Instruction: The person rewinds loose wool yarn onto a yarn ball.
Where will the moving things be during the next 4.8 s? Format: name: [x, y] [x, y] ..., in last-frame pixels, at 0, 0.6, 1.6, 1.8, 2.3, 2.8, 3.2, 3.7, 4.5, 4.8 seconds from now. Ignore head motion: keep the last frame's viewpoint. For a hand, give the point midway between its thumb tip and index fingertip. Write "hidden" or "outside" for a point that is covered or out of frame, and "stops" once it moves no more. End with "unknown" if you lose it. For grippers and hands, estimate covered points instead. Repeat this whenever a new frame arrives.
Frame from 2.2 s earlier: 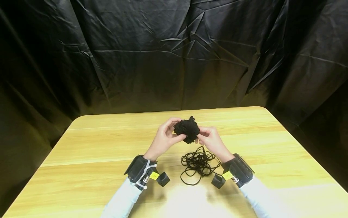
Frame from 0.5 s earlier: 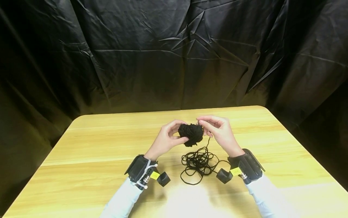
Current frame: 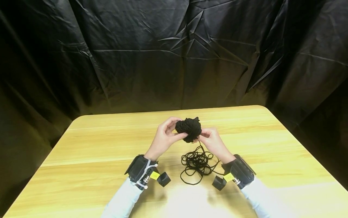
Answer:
black yarn ball: [189, 129] [186, 126] [188, 131] [192, 136] [190, 132] [185, 127] [181, 124] [186, 132] [195, 141] [192, 136]
loose black yarn strand: [198, 163] [194, 167] [210, 169] [210, 169] [209, 169] [208, 168] [208, 168] [204, 161] [201, 167] [202, 164]
left hand: [182, 129] [179, 126] [182, 130] [185, 134] [183, 131] [178, 126] [176, 123] [182, 130] [189, 137] [185, 135]
right hand: [188, 135] [178, 146] [197, 123] [198, 120] [191, 131] [184, 138] [186, 135] [190, 128] [188, 128] [191, 130]

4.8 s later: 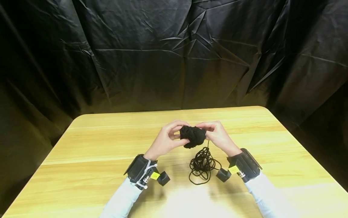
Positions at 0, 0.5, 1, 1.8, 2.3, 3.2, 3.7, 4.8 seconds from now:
black yarn ball: [193, 136] [189, 130] [185, 128] [184, 131] [183, 128] [185, 132] [186, 136] [184, 133]
loose black yarn strand: [203, 164] [204, 162] [203, 161] [201, 161] [200, 173] [200, 170] [201, 170] [204, 166]
left hand: [187, 134] [182, 129] [179, 127] [181, 124] [180, 125] [184, 126] [185, 131] [182, 126]
right hand: [192, 130] [193, 136] [193, 134] [185, 135] [177, 145] [185, 147] [191, 136] [186, 136]

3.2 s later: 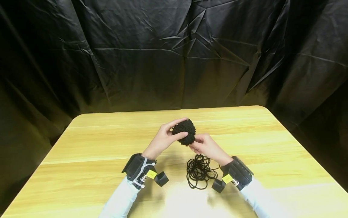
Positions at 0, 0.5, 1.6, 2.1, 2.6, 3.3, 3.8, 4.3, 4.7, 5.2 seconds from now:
black yarn ball: [184, 132] [186, 135] [183, 132] [185, 127] [187, 133] [189, 140] [185, 137] [186, 130] [187, 129] [190, 135]
left hand: [184, 126] [185, 130] [181, 126] [181, 122] [183, 128] [185, 136] [183, 132] [181, 126] [180, 125] [183, 130]
right hand: [185, 146] [190, 136] [186, 135] [181, 147] [186, 147] [192, 127] [189, 128] [182, 139] [179, 148] [185, 147]

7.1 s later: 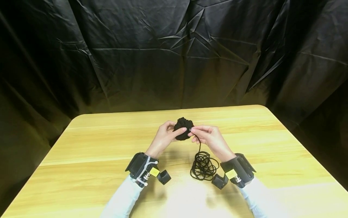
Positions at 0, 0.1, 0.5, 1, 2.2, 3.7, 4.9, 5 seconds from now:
black yarn ball: [184, 129] [184, 128] [184, 125] [184, 126] [190, 136] [185, 130] [188, 137] [188, 138]
left hand: [179, 128] [179, 127] [178, 125] [178, 125] [185, 133] [176, 131] [183, 135] [183, 136]
right hand: [187, 130] [185, 132] [182, 139] [180, 143] [190, 133] [183, 140] [189, 133] [190, 131]

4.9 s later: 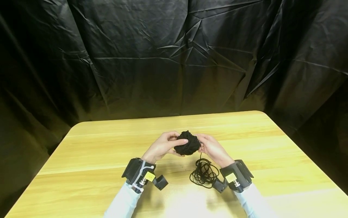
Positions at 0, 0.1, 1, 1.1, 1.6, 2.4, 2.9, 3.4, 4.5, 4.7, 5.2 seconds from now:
black yarn ball: [187, 143] [188, 143] [184, 136] [184, 135] [186, 137] [187, 144] [186, 143] [185, 135] [185, 143] [186, 146] [186, 150]
loose black yarn strand: [205, 173] [205, 172] [201, 170] [200, 171] [200, 171] [202, 168] [201, 167] [200, 169] [201, 167] stops
left hand: [182, 141] [182, 142] [176, 137] [175, 136] [180, 135] [183, 143] [182, 143] [176, 138] [181, 142] [182, 145] [183, 148]
right hand: [188, 138] [190, 137] [180, 148] [178, 151] [180, 154] [191, 138] [187, 137] [178, 148] [187, 146] [188, 141] [187, 136]

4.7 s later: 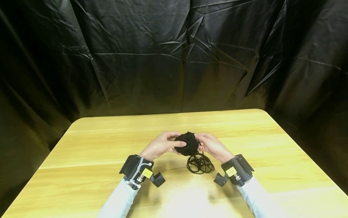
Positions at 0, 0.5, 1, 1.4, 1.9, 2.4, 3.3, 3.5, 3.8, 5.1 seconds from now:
black yarn ball: [186, 144] [187, 148] [183, 135] [184, 129] [186, 135] [187, 141] [183, 137] [182, 133] [182, 132] [187, 146]
loose black yarn strand: [200, 163] [201, 163] [200, 163] [200, 168] [199, 172] [198, 173] [198, 173] [198, 173] [199, 173] [200, 170]
left hand: [182, 142] [183, 145] [179, 134] [177, 128] [179, 131] [182, 136] [179, 135] [175, 134] [175, 133] [183, 143]
right hand: [188, 138] [188, 133] [181, 139] [177, 149] [187, 147] [186, 137] [183, 137] [179, 144] [177, 151] [189, 134]

